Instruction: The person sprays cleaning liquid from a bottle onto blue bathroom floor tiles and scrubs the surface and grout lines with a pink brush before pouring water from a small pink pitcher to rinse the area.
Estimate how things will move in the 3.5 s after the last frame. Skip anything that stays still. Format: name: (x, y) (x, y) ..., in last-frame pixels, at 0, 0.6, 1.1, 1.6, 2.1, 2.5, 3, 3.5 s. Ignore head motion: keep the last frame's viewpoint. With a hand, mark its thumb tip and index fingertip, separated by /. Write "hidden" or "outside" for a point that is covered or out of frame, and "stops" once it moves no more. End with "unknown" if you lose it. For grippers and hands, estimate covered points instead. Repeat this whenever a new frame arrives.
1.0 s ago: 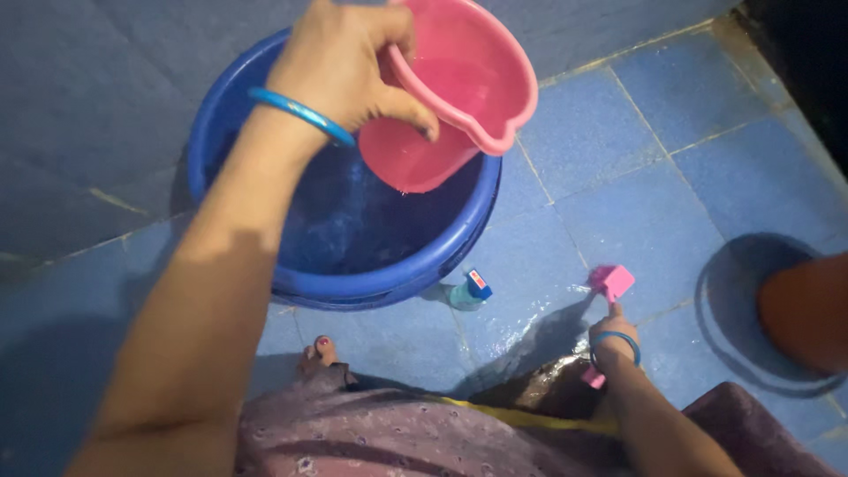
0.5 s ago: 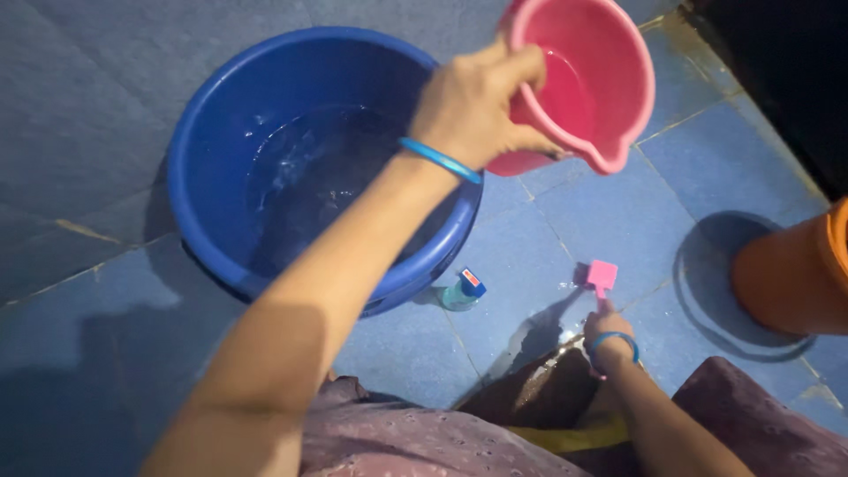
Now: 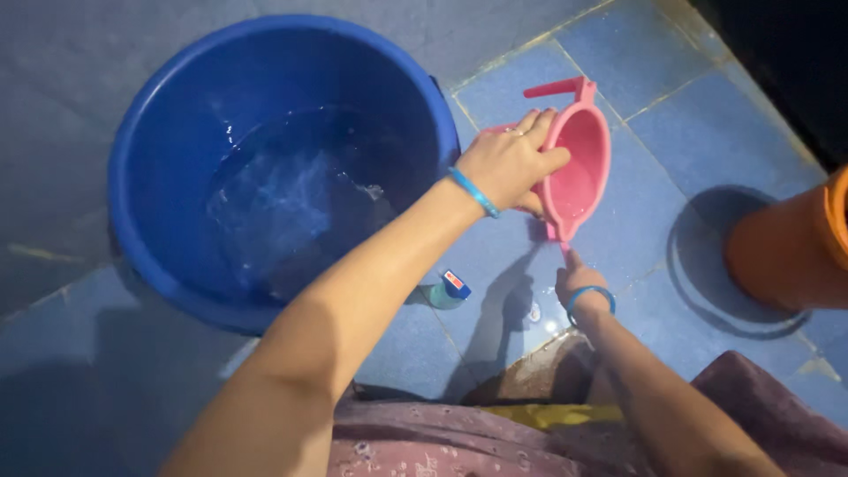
small pink pitcher: (556, 162) (528, 148) (547, 129) (563, 133) (603, 89) (585, 70) (530, 10) outside
pink scrub brush: (564, 246) (544, 240) (537, 230) (541, 229) (537, 237) (506, 267) (484, 225) (531, 194)
left hand: (545, 213)/(552, 158) (524, 179)/(537, 146) (545, 173)/(536, 120) (557, 176)/(542, 125) (589, 140)/(558, 82) (568, 129)/(517, 52) (514, 80)/(460, 12) (534, 68)/(501, 4)
right hand: (555, 269)/(554, 248) (562, 267)/(559, 252) (555, 259)/(553, 245) (547, 267)/(539, 240) (546, 276)/(532, 250) (546, 292)/(541, 270) (528, 246)/(520, 228) (560, 217)/(555, 201)

